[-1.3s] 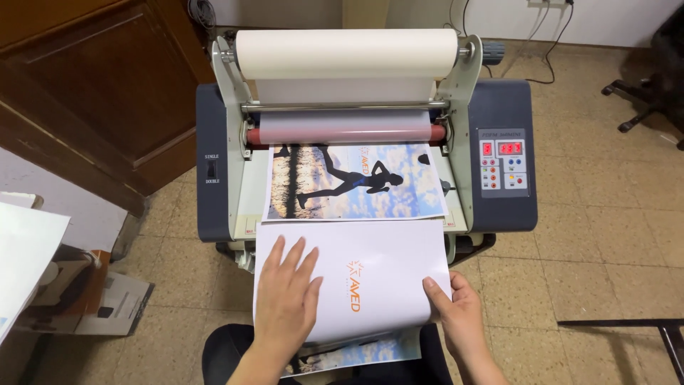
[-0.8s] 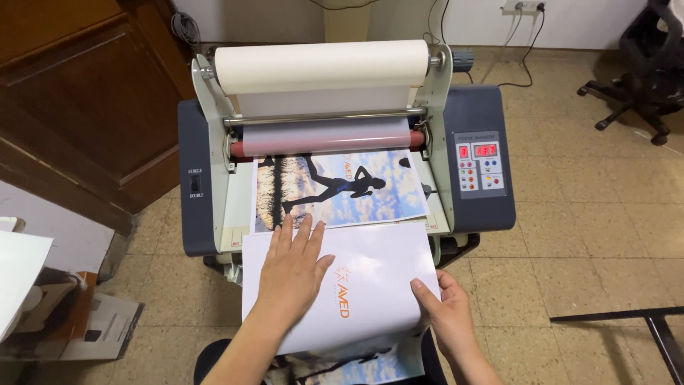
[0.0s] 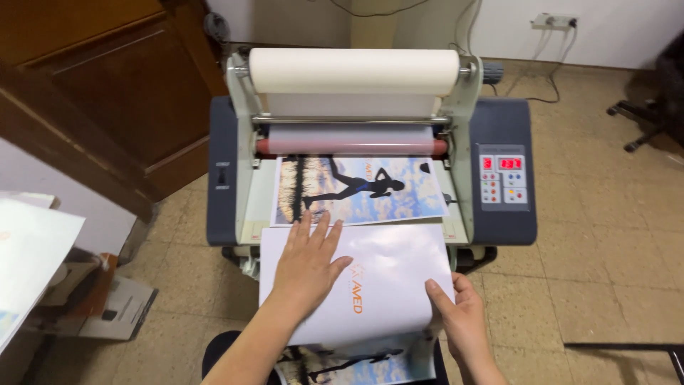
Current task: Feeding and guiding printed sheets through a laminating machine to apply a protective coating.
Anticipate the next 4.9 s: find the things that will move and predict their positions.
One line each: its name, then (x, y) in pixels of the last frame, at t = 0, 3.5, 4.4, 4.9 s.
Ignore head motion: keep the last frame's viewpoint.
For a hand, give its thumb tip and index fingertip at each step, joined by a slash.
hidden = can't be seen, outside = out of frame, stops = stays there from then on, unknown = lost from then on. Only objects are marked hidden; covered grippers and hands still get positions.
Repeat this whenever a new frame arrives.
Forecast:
printed sheet with orange logo and runner photo: (356, 329) (329, 268) (347, 280) (345, 275)
left hand: (349, 259)/(339, 222) (262, 288)/(258, 264) (319, 259)/(310, 225) (322, 258)/(317, 228)
right hand: (432, 282)/(436, 276) (391, 257)/(399, 215) (376, 266)/(394, 227) (371, 253)/(397, 212)

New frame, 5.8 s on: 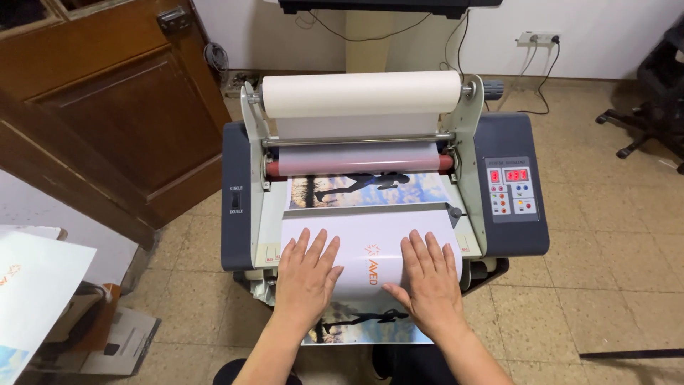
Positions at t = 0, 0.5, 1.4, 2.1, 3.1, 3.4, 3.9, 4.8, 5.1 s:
left hand: (339, 267)/(336, 240) (368, 242)/(367, 209) (383, 233)/(373, 207) (377, 238)/(360, 206) (357, 235)/(337, 203) (353, 233)/(335, 205) (328, 255)/(315, 236) stops
right hand: (384, 286)/(404, 240) (384, 286)/(404, 240) (380, 284)/(405, 237) (379, 282)/(405, 233) (376, 277)/(403, 230) (376, 276)/(403, 229) (376, 270)/(403, 230) stops

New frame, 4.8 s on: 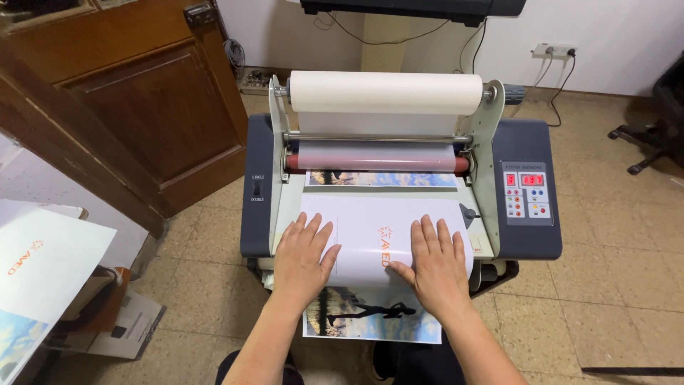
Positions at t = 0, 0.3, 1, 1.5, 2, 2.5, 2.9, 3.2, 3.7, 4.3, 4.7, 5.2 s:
printed sheet with orange logo and runner photo: (376, 280) (377, 281) (377, 281) (377, 281) (379, 276) (376, 272) (374, 265) (376, 254) (380, 240) (377, 244) (378, 247) (375, 255)
left hand: (338, 247)/(330, 225) (338, 246)/(331, 225) (337, 246)/(331, 225) (342, 243)/(331, 224) (345, 234)/(330, 212) (345, 233)/(328, 212) (335, 231)/(326, 212) (334, 223)/(327, 205) (335, 217)/(330, 202) (335, 221)/(327, 200) (339, 225)/(327, 198) (340, 230)/(327, 201)
right hand: (389, 264)/(417, 223) (391, 263)/(417, 223) (426, 255)/(435, 236) (423, 250)/(434, 235) (409, 241)/(431, 223) (409, 238)/(431, 221) (413, 241)/(431, 215) (417, 246)/(433, 215) (417, 250)/(434, 220) (413, 238)/(429, 210) (414, 240)/(429, 208) (411, 231)/(427, 205)

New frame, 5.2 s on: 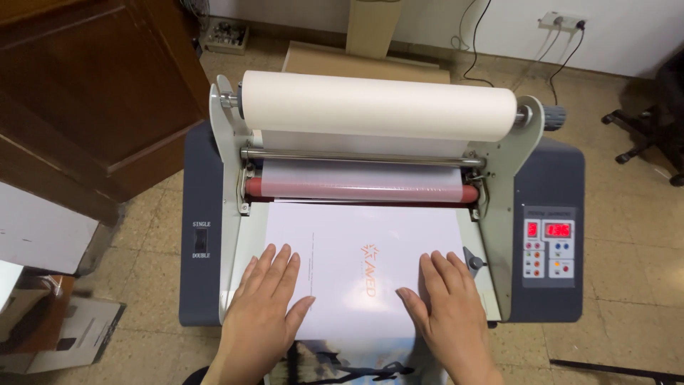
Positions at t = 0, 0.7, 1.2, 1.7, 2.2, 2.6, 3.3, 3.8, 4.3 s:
left hand: (313, 299)/(297, 258) (312, 299)/(295, 258) (314, 304)/(295, 265) (314, 299)/(296, 261) (315, 296)/(296, 258) (315, 293)/(296, 256) (313, 294)/(297, 259) (308, 296)/(298, 262) (308, 335)/(311, 311)
right hand: (404, 294)/(424, 258) (404, 295)/(425, 261) (403, 294)/(426, 266) (405, 292)/(427, 265) (404, 288)/(426, 261) (404, 284)/(426, 258) (404, 281)/(426, 255) (429, 324)/(434, 307) outside

